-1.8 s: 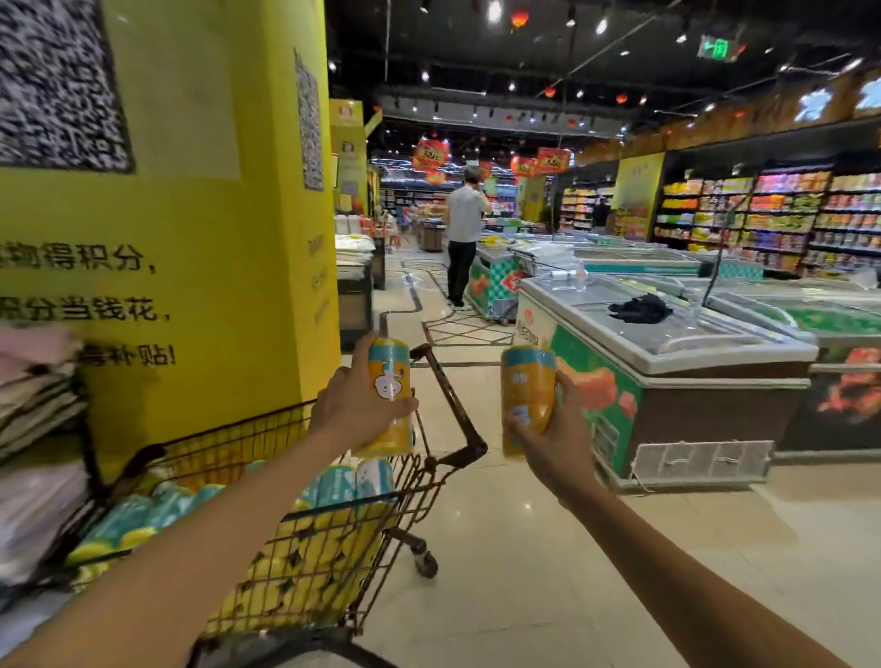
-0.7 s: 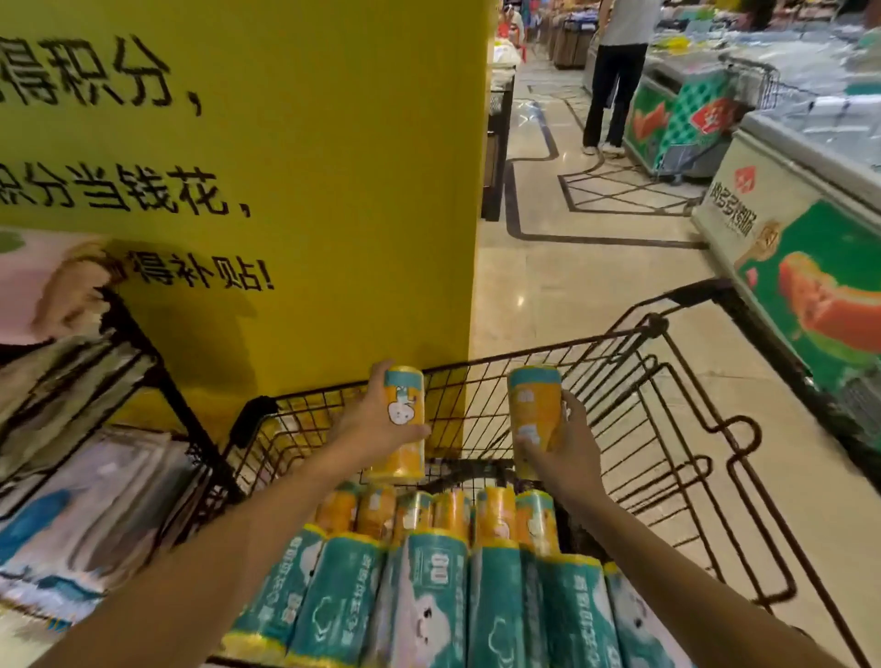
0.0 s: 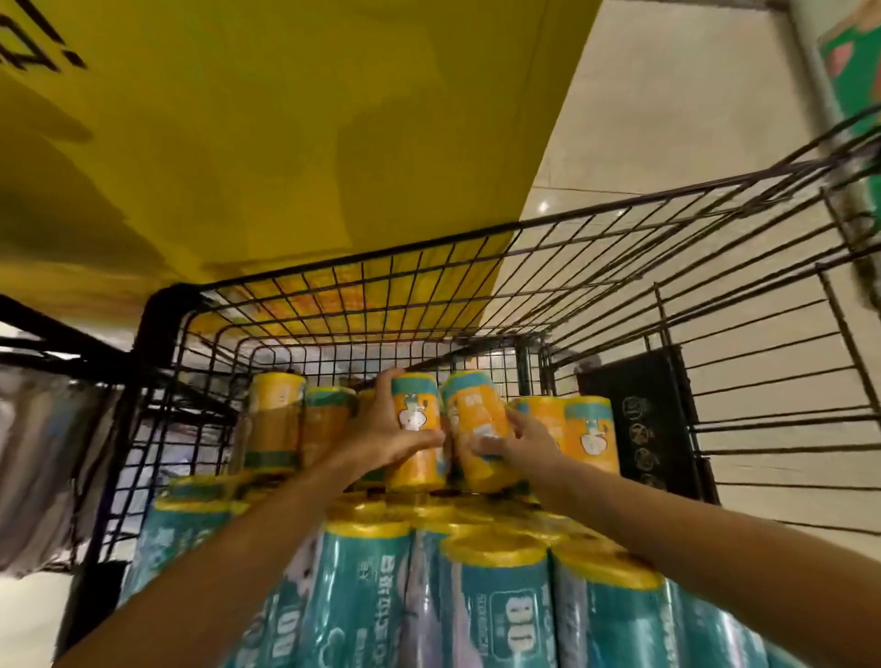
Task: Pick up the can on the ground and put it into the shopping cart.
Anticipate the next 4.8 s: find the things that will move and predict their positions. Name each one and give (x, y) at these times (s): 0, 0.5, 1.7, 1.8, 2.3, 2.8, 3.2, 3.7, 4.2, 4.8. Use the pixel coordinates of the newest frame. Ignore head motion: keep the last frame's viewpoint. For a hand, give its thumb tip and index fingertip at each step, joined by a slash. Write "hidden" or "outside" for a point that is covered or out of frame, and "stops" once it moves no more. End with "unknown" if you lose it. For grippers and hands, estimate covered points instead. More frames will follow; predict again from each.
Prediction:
orange can with teal band: (416, 431) (428, 438) (490, 591) (490, 591) (490, 591) hidden hidden hidden hidden hidden
orange can with teal band: (479, 430) (478, 439) (559, 565) (559, 565) (559, 565) hidden hidden hidden hidden hidden
left hand: (442, 443)/(404, 372) (459, 453)/(424, 382) (445, 442)/(421, 368) (460, 440)/(435, 355) outside unknown
right hand: (471, 444)/(495, 416) (463, 460)/(504, 434) (512, 441)/(536, 394) (536, 434)/(559, 391) outside unknown

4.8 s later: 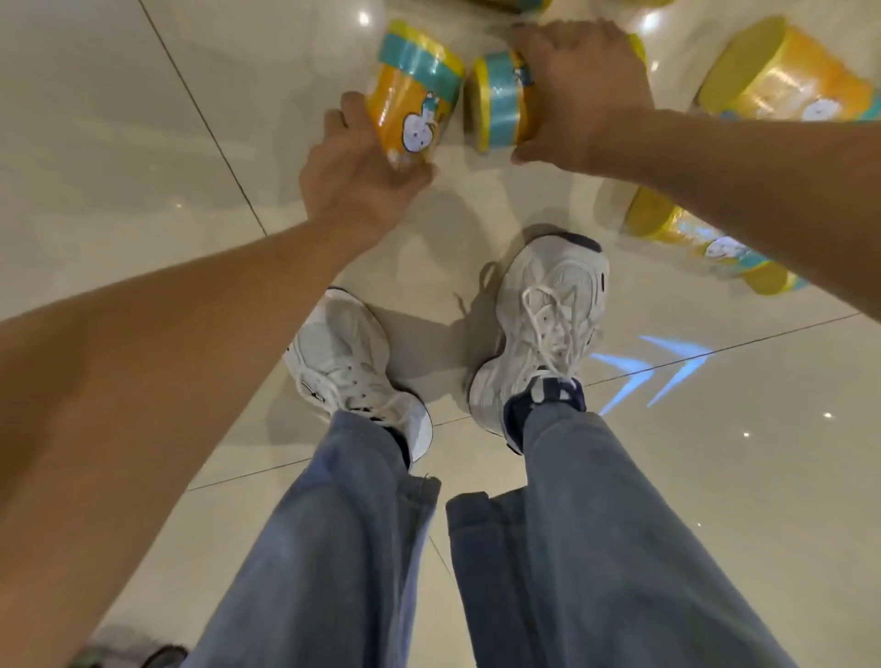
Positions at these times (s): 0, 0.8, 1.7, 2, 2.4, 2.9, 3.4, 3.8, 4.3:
orange can with teal band: (413, 96) outside hidden hidden hidden hidden hidden hidden hidden
orange can with teal band: (544, 96) outside hidden hidden hidden hidden hidden hidden hidden
left hand: (432, 161)/(361, 115) (440, 15)/outside unknown
right hand: (518, 160)/(528, 50) outside unknown

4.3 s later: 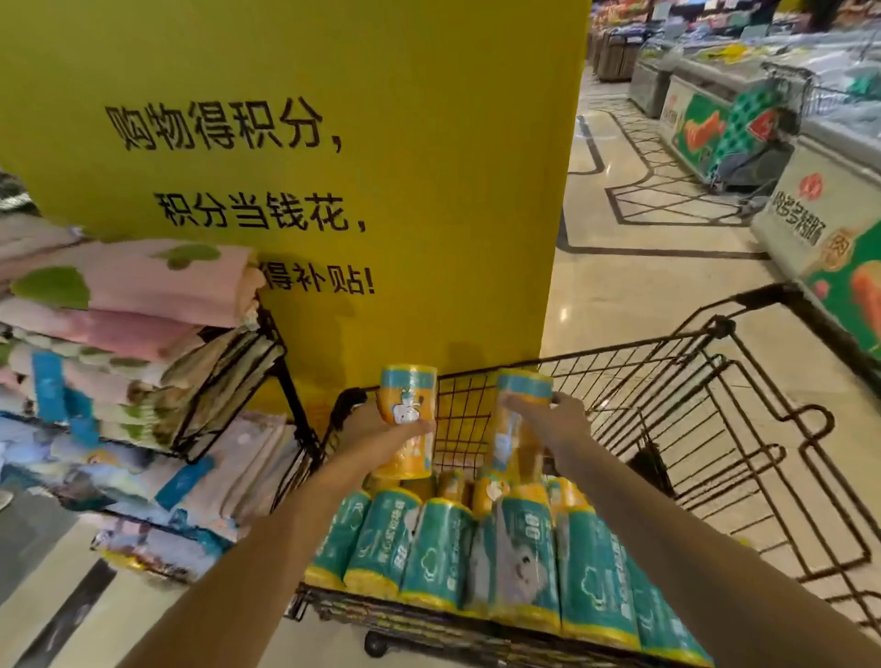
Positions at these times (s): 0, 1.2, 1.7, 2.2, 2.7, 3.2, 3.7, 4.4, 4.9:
orange can with teal band: (406, 421) (416, 490) (421, 489) (420, 489) (418, 482) (399, 477) hidden hidden hidden
orange can with teal band: (520, 426) (448, 479) (452, 483) (453, 488) (453, 488) (437, 481) hidden hidden hidden
left hand: (437, 422)/(416, 409) (428, 489)/(416, 487) (427, 486)/(417, 482) (425, 485)/(419, 482) (414, 484)/(408, 493) (428, 448)/(416, 431) (749, 562)/(743, 471) unknown
right hand: (496, 392)/(522, 395) (438, 460)/(449, 468) (442, 461)/(461, 477) (447, 466)/(466, 480) (453, 485)/(472, 487) (476, 448)/(505, 433) (784, 600)/(878, 596) unknown

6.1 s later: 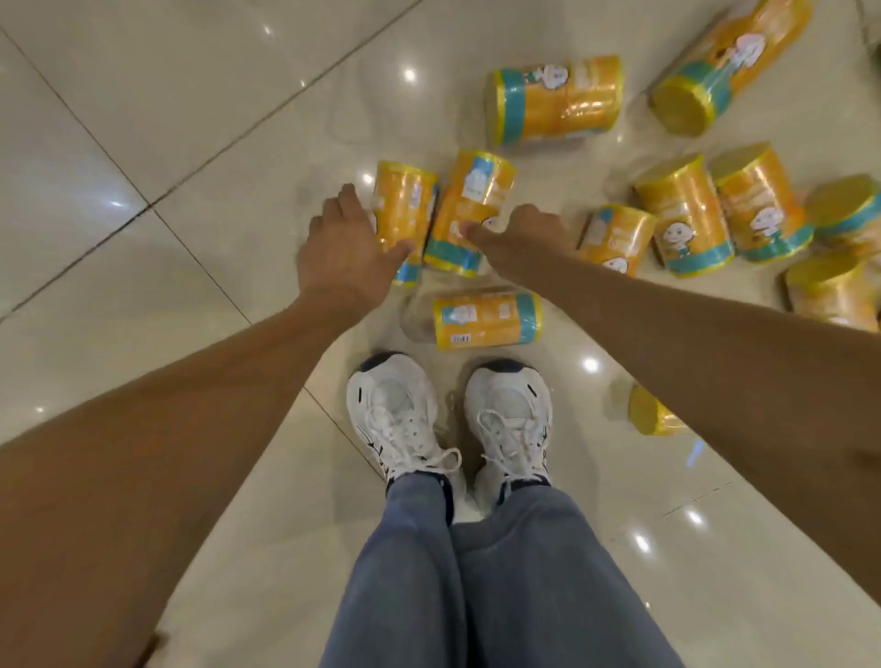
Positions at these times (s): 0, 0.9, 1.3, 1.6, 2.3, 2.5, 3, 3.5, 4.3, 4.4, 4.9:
orange can with teal band: (402, 220) (380, 235) (330, 260) hidden hidden hidden hidden hidden hidden hidden hidden
orange can with teal band: (469, 212) (485, 214) (618, 202) hidden hidden hidden hidden hidden hidden hidden hidden
left hand: (407, 236)/(343, 183) (409, 241)/(351, 230) (382, 251)/(251, 236) unknown
right hand: (463, 220)/(505, 231) (455, 238)/(499, 228) (571, 243)/(663, 198) unknown

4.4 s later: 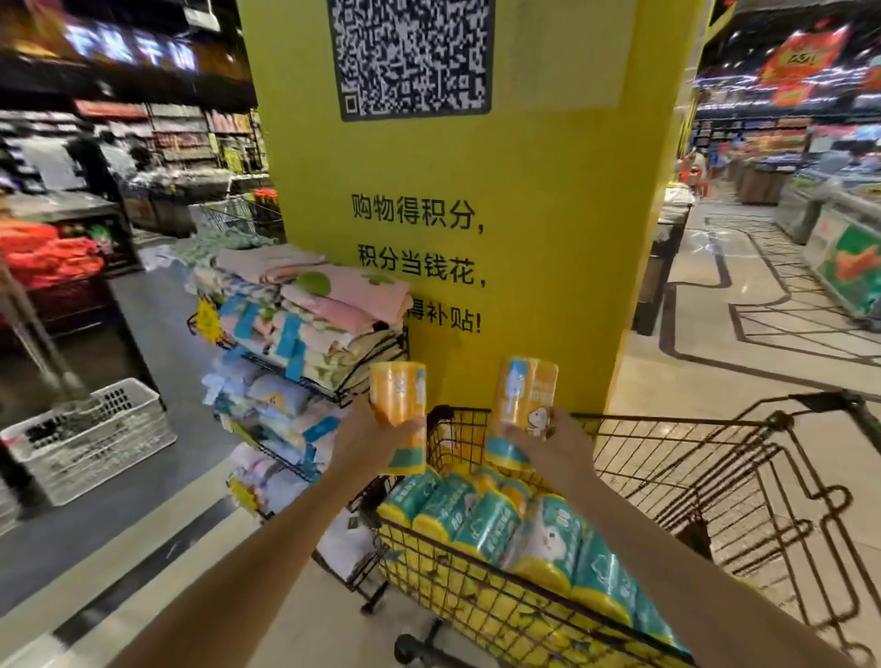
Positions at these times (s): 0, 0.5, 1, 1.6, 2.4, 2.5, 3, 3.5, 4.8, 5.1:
orange can with teal band: (399, 417) (406, 405) (442, 436) (456, 468) (455, 467) (454, 464) (456, 450) stops
orange can with teal band: (522, 413) (495, 408) (505, 424) (518, 439) (496, 441) (489, 440) (436, 437) (432, 455) (426, 461) (426, 461)
left hand: (423, 411)/(386, 406) (421, 409)/(403, 398) (451, 440)/(444, 437) (462, 468)/(458, 472) (457, 467)/(454, 472) (456, 464)/(455, 467) (403, 424)/(403, 420) (386, 424)/(387, 421) (405, 423)/(403, 419) (444, 409)/(443, 396)
right hand: (498, 421)/(524, 410) (477, 408)/(497, 410) (489, 424)/(507, 427) (504, 437)/(519, 440) (482, 440)/(495, 443) (475, 437)/(487, 443) (421, 433)/(439, 443) (416, 450)/(444, 456) (426, 442)/(442, 435) (467, 415)/(489, 409)

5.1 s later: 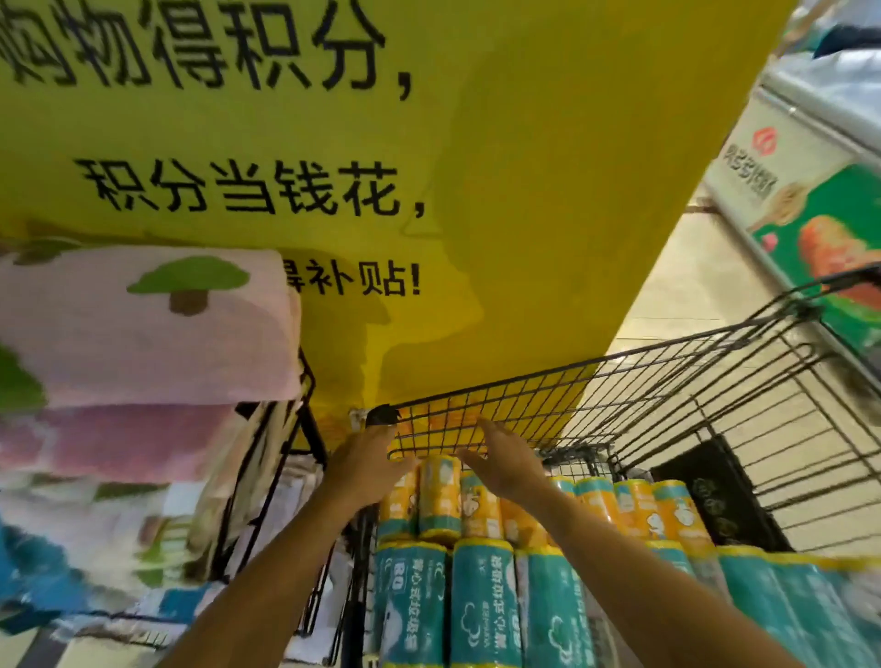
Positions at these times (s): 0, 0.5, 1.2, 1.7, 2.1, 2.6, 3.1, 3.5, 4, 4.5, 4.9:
left hand: (426, 449)/(405, 413) (662, 544)/(655, 456) unknown
right hand: (464, 442)/(484, 409) (692, 552)/(765, 505) unknown

